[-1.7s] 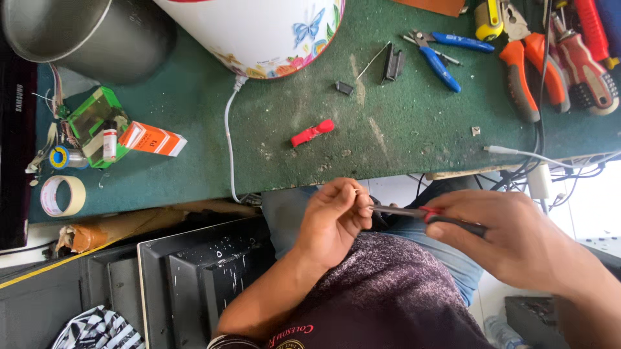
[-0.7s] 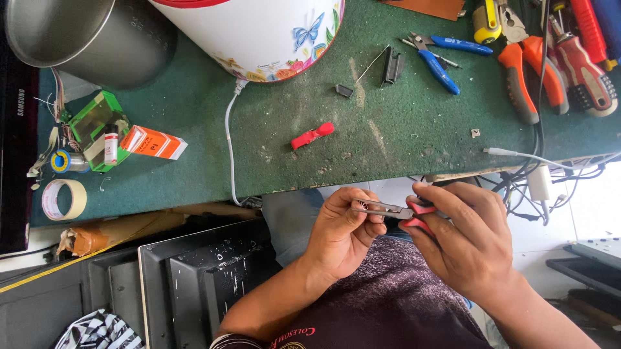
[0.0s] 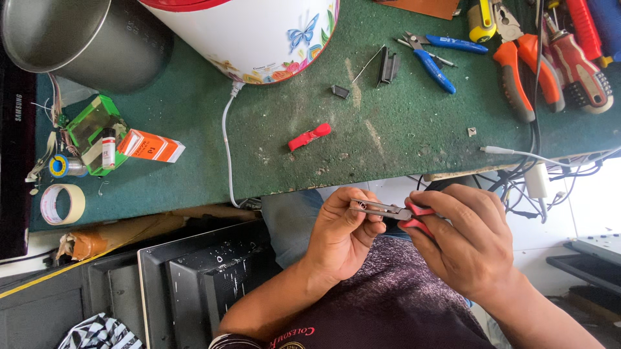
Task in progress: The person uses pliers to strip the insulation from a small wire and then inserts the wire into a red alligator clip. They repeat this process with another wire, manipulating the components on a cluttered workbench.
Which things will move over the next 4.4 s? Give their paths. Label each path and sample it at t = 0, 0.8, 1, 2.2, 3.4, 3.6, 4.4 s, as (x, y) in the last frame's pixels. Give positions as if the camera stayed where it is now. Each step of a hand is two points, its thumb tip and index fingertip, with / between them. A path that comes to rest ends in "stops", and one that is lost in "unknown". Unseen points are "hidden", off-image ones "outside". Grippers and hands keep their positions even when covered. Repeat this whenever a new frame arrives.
red-handled needle-nose pliers: (410, 214) (410, 215) (410, 215) (414, 214) (414, 214) (413, 216) (427, 205)
left hand: (363, 212)/(362, 201) (362, 209)/(361, 198) (362, 209)/(361, 197) (363, 209)/(365, 198) (352, 197)/(353, 194) (353, 198)/(355, 195) (348, 195)/(348, 193)
right hand: (409, 225)/(412, 212) (408, 227)/(413, 212) (410, 225)/(416, 217) (413, 222)/(423, 218) (413, 227)/(422, 226) (413, 230)/(420, 229) (419, 225)/(418, 221)

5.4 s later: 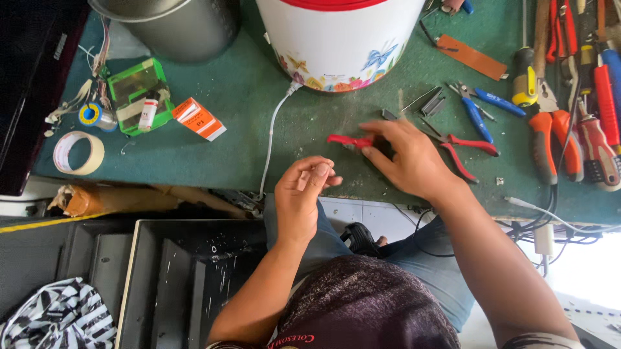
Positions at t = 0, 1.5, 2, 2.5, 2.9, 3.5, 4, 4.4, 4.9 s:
red plastic and metal clip: (350, 142) (398, 176) (391, 170) (391, 178) (397, 180) (406, 180) (407, 185) (408, 186) (418, 196)
small coiled metal wire: hidden hidden (414, 182) (405, 183) (410, 185) (408, 189) (410, 194) (412, 199) (415, 205)
left hand: (325, 169)/(326, 163) (382, 181)/(384, 172) (377, 176)/(375, 160) (386, 187)/(388, 169) (395, 190)/(393, 173) (401, 190)/(398, 175) (401, 195)/(399, 181) (400, 198)/(397, 183) (407, 208)/(406, 191)
right hand: (366, 152)/(365, 126) (421, 162)/(419, 156) (423, 187)/(419, 175) (411, 183)/(410, 172) (417, 191)/(419, 184) (417, 187)/(426, 170) (416, 191)/(426, 171) (415, 193)/(433, 173) (427, 204)/(442, 184)

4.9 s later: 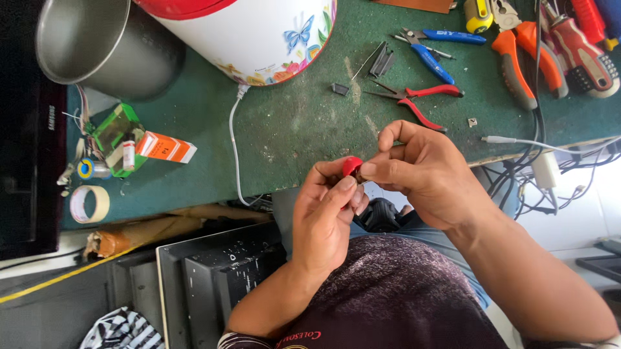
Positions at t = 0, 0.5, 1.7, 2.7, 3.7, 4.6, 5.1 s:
red plastic and metal clip: (351, 169) (356, 168) (355, 167) (361, 189) (362, 174) (338, 122) (372, 125)
small coiled metal wire: (358, 177) (366, 175) (366, 175) hidden hidden (365, 127) hidden
left hand: (351, 182)/(350, 165) (355, 181)/(355, 167) (354, 179)/(354, 165) (372, 208)/(359, 172) (372, 191)/(355, 156) (358, 172)/(342, 96) (383, 174)/(364, 104)
right hand: (368, 173)/(381, 148) (372, 167)/(402, 151) (373, 165)/(401, 147) (384, 183)/(404, 154) (385, 171)/(405, 134) (392, 104)/(395, 73) (412, 118)/(410, 78)

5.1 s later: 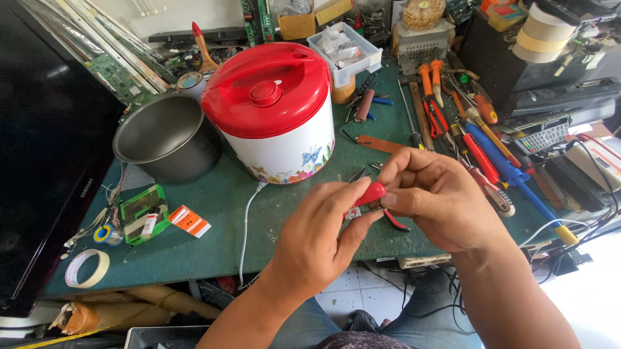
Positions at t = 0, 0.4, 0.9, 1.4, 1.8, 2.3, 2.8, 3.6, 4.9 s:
red plastic and metal clip: (367, 197) (376, 211) (352, 210) (353, 215) (356, 216) (366, 215) (372, 219) (376, 225) (342, 220)
left hand: (373, 216)/(366, 182) (376, 227)/(369, 195) (364, 228)/(363, 196) (365, 225)/(362, 202) (368, 228)/(367, 201) (368, 231)/(369, 200) (364, 232)/(368, 206) (365, 232)/(371, 211) (350, 234)/(333, 211)
right hand: (385, 199)/(384, 181) (390, 214)/(389, 198) (393, 233)/(383, 186) (378, 228)/(373, 196) (381, 231)/(376, 201) (387, 229)/(382, 199) (384, 230)/(382, 205) (385, 231)/(388, 213) (364, 231)/(369, 214)

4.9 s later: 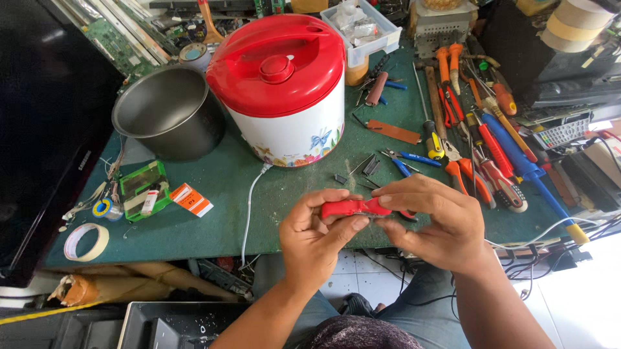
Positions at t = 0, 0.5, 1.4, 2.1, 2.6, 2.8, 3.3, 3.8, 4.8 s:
left hand: (362, 223)/(346, 199) (364, 227)/(336, 181) (360, 214)/(351, 194) (359, 207)/(355, 193) (359, 209)/(364, 205) (355, 210)/(361, 212) (357, 219)/(358, 190) (359, 222)/(359, 185) (357, 206)/(355, 186)
right hand: (378, 221)/(386, 204) (380, 221)/(375, 212) (368, 214)/(371, 189) (369, 217)/(368, 186) (376, 209)/(368, 181) (373, 217)/(367, 183) (370, 220)/(380, 203) (371, 221)/(380, 208) (362, 203)/(368, 196)

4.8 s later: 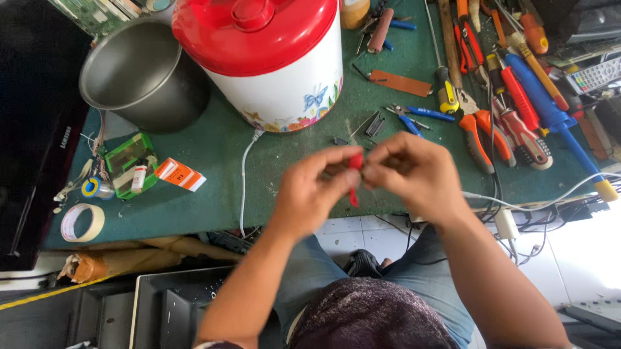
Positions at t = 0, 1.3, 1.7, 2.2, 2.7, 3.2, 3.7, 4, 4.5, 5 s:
red plastic and metal clip: (355, 172) (338, 171) (321, 167) (315, 176) stops
small coiled metal wire: hidden (349, 177) (350, 180) (352, 185) (354, 189) (356, 195) (356, 201) (356, 203) (358, 205) (359, 208)
left hand: (358, 175)/(356, 152) (340, 173)/(344, 152) (315, 173)/(323, 158) (305, 174)/(308, 162) (345, 185)/(346, 179) (347, 196)/(348, 190) (349, 201)/(350, 195) (356, 216)/(356, 207) (355, 213)/(344, 196) (354, 214)/(346, 203)
right hand: (364, 172)/(370, 162) (355, 175)/(357, 172) (372, 154)/(372, 149) (348, 153)/(354, 148) (357, 197)/(364, 188) (353, 203)/(360, 190) (353, 210)/(360, 202) (358, 218)/(361, 217) (366, 216)/(361, 204) (367, 211)/(368, 195)

